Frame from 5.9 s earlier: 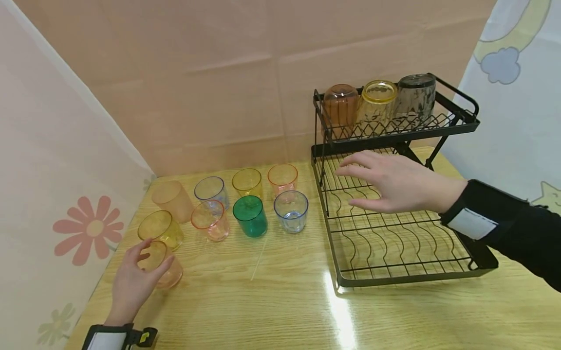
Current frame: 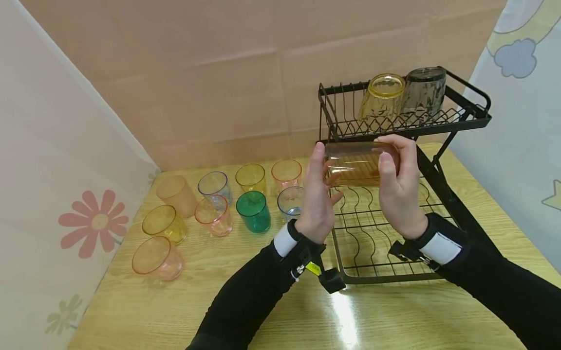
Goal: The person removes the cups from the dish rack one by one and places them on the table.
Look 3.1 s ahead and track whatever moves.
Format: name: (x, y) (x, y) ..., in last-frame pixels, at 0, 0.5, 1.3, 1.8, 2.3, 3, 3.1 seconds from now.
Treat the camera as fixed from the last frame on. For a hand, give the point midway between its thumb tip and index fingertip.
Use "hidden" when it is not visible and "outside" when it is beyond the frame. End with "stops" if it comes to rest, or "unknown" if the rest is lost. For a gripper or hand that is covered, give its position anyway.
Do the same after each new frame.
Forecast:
brown translucent cup: (358, 164) (354, 180) (302, 230) (247, 247) (214, 248) (209, 247) (209, 247)
left hand: (325, 146) (340, 158) (301, 204) (254, 233) (223, 234) (217, 237) (216, 237)
right hand: (387, 146) (372, 169) (340, 248) (357, 242) (379, 201) (397, 137) (397, 128)

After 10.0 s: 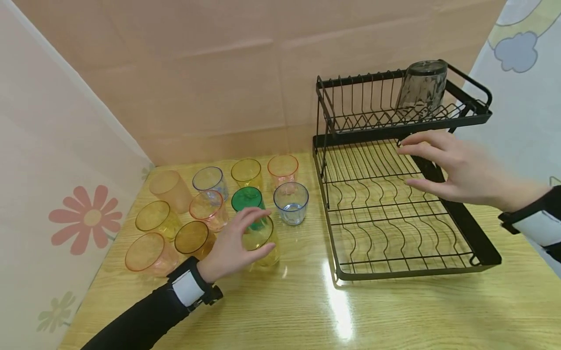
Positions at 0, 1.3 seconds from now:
yellow glass cup: (261, 242) (249, 240)
left hand: (276, 230) (263, 236)
right hand: (411, 166) (451, 66)

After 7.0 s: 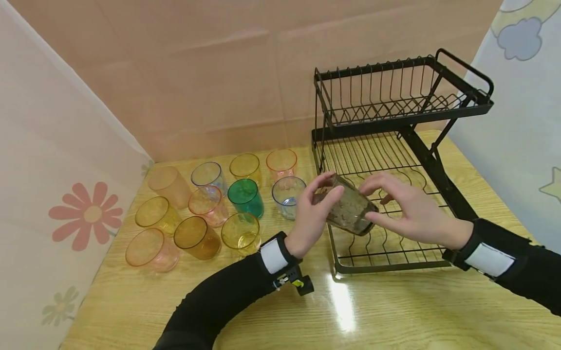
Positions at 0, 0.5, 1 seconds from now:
dark gray glass cup: (349, 207) (306, 229) (300, 228)
left hand: (344, 179) (324, 218) (314, 224)
right hand: (369, 205) (362, 235) (363, 216)

